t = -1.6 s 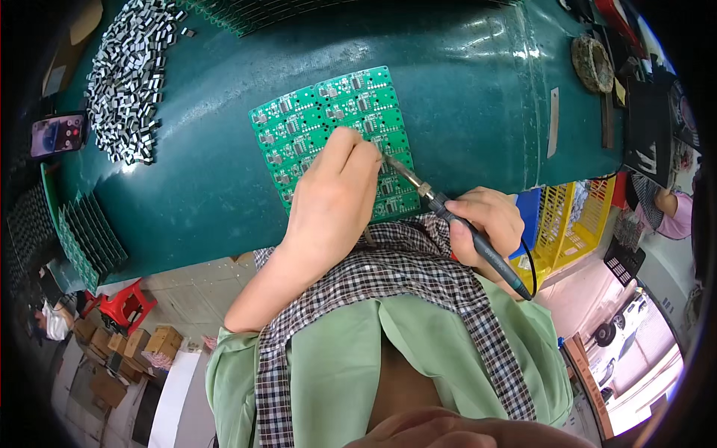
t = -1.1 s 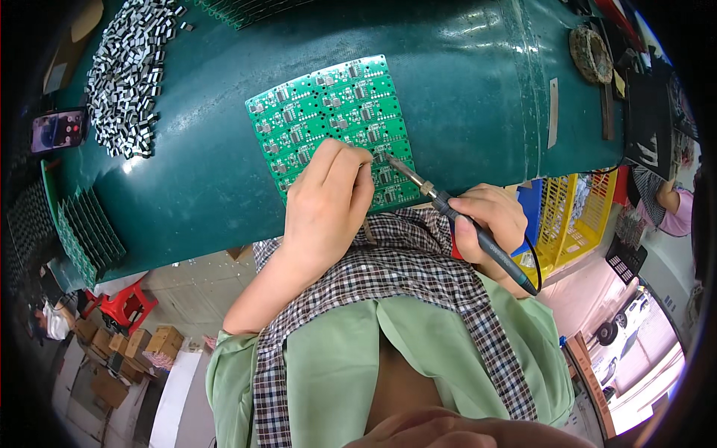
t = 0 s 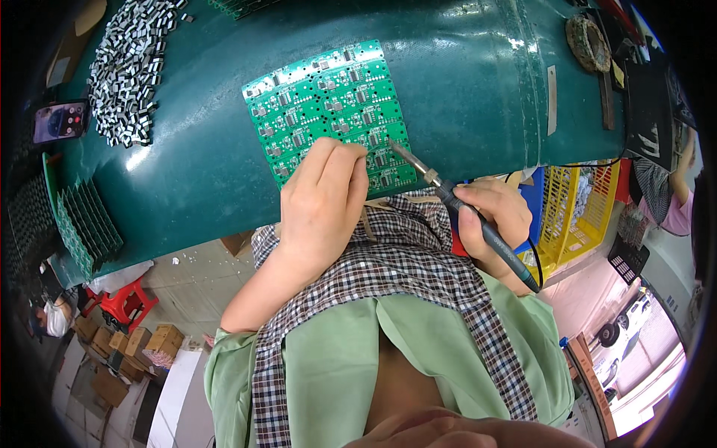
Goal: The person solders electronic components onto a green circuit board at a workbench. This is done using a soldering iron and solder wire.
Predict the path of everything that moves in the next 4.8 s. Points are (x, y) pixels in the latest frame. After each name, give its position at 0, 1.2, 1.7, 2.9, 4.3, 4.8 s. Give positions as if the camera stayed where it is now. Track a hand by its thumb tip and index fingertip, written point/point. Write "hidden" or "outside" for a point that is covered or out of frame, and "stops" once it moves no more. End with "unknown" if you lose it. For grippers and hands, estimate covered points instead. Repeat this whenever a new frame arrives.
soldering iron: (466, 213) (462, 221) (473, 236) (475, 231) (407, 156) (420, 179)
thin solder wire: (369, 155) (376, 157) (369, 180) (295, 185) (303, 102) (311, 121)
left hand: (356, 162)/(359, 153) (364, 170)/(369, 161) (360, 185)/(361, 179) (285, 183)/(282, 178) (293, 110)/(289, 106) (307, 132)/(299, 123)
right hand: (454, 204)/(460, 189) (449, 215)/(453, 198) (468, 236)/(469, 213) (475, 224)/(475, 209) (386, 150)/(393, 130) (408, 178)/(415, 156)

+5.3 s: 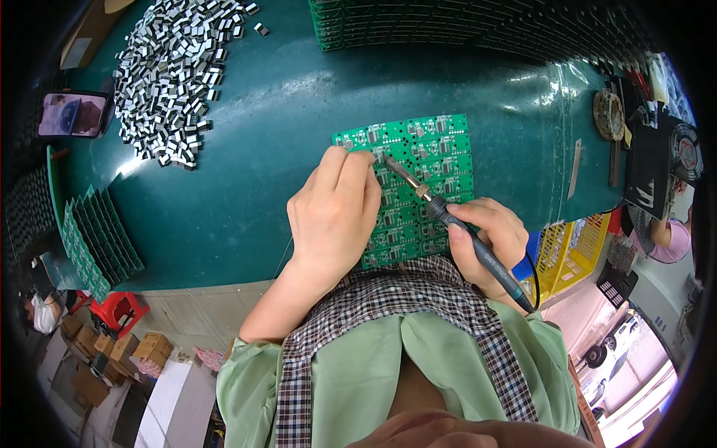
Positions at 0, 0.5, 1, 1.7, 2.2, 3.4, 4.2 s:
soldering iron: (460, 226) (467, 232) (467, 240) (462, 248) (462, 247) (450, 260) (463, 256)
thin solder wire: (375, 160) (370, 176) (384, 180) (379, 183) (374, 197) (372, 197) (387, 196)
left hand: (365, 174)/(366, 164) (363, 183)/(366, 175) (370, 192)/(376, 183) (367, 191)/(370, 185) (367, 202)/(369, 194) (361, 206)/(365, 200) (375, 202)/(378, 199)
right hand: (446, 224)/(455, 208) (457, 231)/(465, 214) (459, 236)/(464, 221) (453, 245)/(460, 230) (452, 243)/(459, 229) (440, 252)/(444, 242) (453, 252)/(459, 239)

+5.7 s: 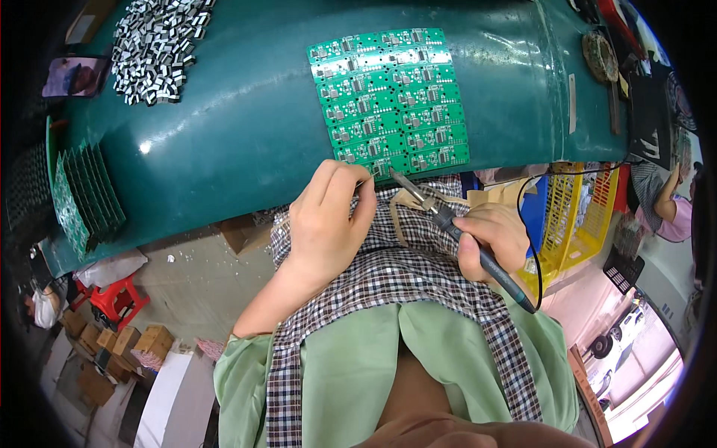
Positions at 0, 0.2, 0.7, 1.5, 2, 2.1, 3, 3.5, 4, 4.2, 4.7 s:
soldering iron: (463, 235) (459, 231) (458, 236) (493, 155) (608, 198) hidden hidden (552, 171) (496, 153) (495, 150) (508, 141)
green circuit board panel: (392, 101) (392, 101) (392, 101) (310, 142) (80, 218) (82, 208) (60, 225) stops
green circuit board panel: hidden hidden hidden hidden hidden hidden hidden (429, 161) (376, 168) (375, 163) (381, 166)
thin solder wire: (371, 178) (374, 170) (386, 171) hidden hidden hidden hidden hidden hidden hidden hidden
left hand: (361, 182)/(360, 179) (363, 179)/(366, 173) (376, 185)/(379, 178) (264, 204)/(250, 170) (78, 264)/(73, 254) (81, 256)/(77, 247) (88, 302)/(83, 284) (289, 190)/(282, 159) (274, 195)/(275, 180) (273, 197)/(270, 177) (292, 194)/(288, 180)
right hand: (459, 232)/(462, 220) (453, 229)/(455, 215) (450, 233)/(454, 221) (473, 161)/(486, 121) (608, 95)/(621, 92) unknown

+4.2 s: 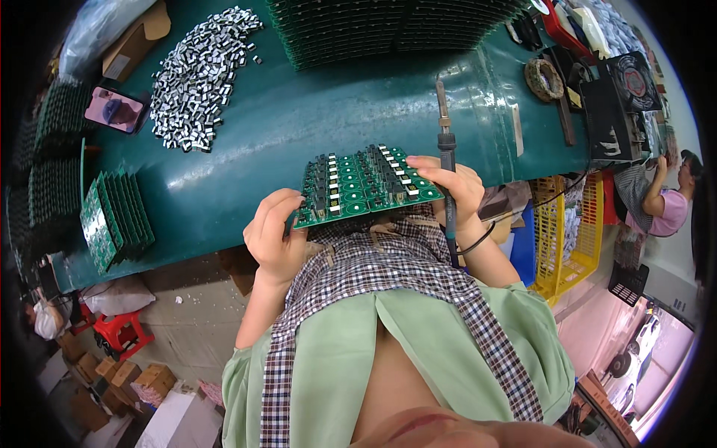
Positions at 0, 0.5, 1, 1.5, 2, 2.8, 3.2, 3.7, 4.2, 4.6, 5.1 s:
soldering iron: (448, 170) (455, 162) (458, 163) (455, 166) (452, 174) (446, 165) (444, 159) (435, 161) (419, 147) (413, 150) (445, 180)
green circuit board panel: (364, 185) (367, 184) (370, 185) (368, 185) (367, 196) (361, 189) (358, 190) (360, 206) stops
left hand: (295, 216)/(295, 198) (309, 213)/(308, 198) (313, 213)/(313, 198) (310, 215)/(308, 198) (318, 216)/(329, 187) (299, 206)/(296, 190) (301, 205)/(298, 188) (302, 219)/(306, 212) (306, 229)/(313, 225) stops
right hand: (422, 175)/(420, 168) (432, 174)/(429, 165) (432, 179)/(432, 166) (428, 181)/(430, 168) (420, 190)/(425, 182) (418, 178)/(420, 171) (411, 176)/(417, 163) (415, 176)/(415, 165) (394, 171)/(397, 152) (391, 174)/(394, 159) (418, 199)/(424, 187)

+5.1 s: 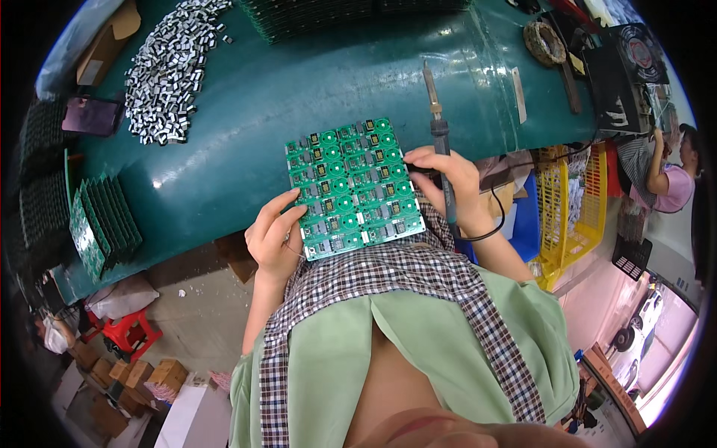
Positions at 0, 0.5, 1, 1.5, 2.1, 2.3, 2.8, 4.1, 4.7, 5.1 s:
soldering iron: (443, 150) (433, 123) (430, 113) (447, 115) (430, 126) (428, 125) (437, 132) (440, 155) (435, 164) (443, 158)
green circuit board panel: (352, 188) (337, 140) (338, 135) (338, 129) stops
thin solder wire: (294, 251) (307, 202) (324, 148) (344, 93) (350, 90) (352, 91) (351, 103) (359, 118) (366, 121) (357, 123)
left hand: (295, 211)/(300, 206) (289, 152)/(278, 144) (141, 195)/(143, 183) (335, 105)/(333, 94) (337, 102)/(342, 90) (339, 103)/(344, 91) (342, 112)/(346, 99) (346, 131)/(351, 118) (358, 134)/(359, 126) (347, 136)/(349, 128)
right hand: (413, 172)/(418, 159) (397, 133)/(411, 116) (403, 139)/(405, 118) (451, 141)/(452, 109) (419, 129)/(422, 112) (417, 129)/(419, 111) (430, 138)/(429, 121) (432, 158)/(432, 141) (428, 165)/(428, 149) (433, 158)/(432, 141)

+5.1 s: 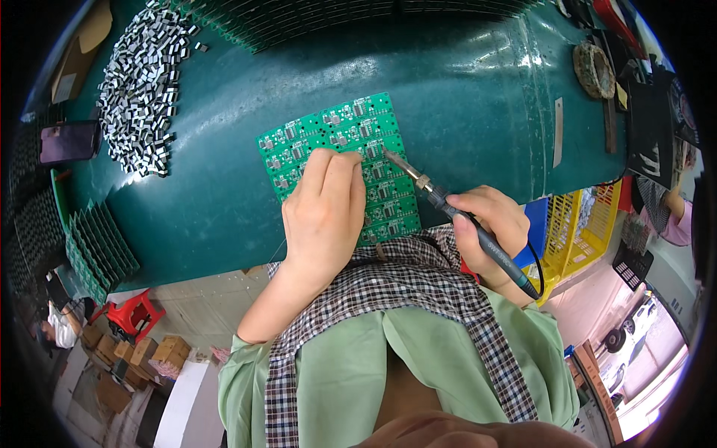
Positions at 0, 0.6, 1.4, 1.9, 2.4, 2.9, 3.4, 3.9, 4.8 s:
soldering iron: (462, 218) (463, 234) (464, 241) (466, 226) (464, 247) (459, 260) (463, 264) (463, 274) (456, 283)
thin solder wire: (364, 158) (370, 176) (370, 181) (374, 165) (372, 190) (385, 193) (382, 205) (388, 212) (393, 223)
left hand: (351, 172)/(354, 165) (359, 184)/(360, 179) (365, 186)/(366, 181) (360, 175)/(362, 169) (362, 198)/(365, 194) (373, 202)/(377, 198) (367, 214)/(374, 208) (373, 219)/(376, 217) (381, 232)/(385, 228)
right hand: (450, 214)/(453, 198) (453, 231)/(455, 215) (455, 238)/(458, 221) (456, 219)/(456, 205) (457, 241)/(457, 227) (452, 256)/(453, 241) (457, 256)/(458, 245) (458, 268)/(460, 255) (452, 278)/(453, 268)

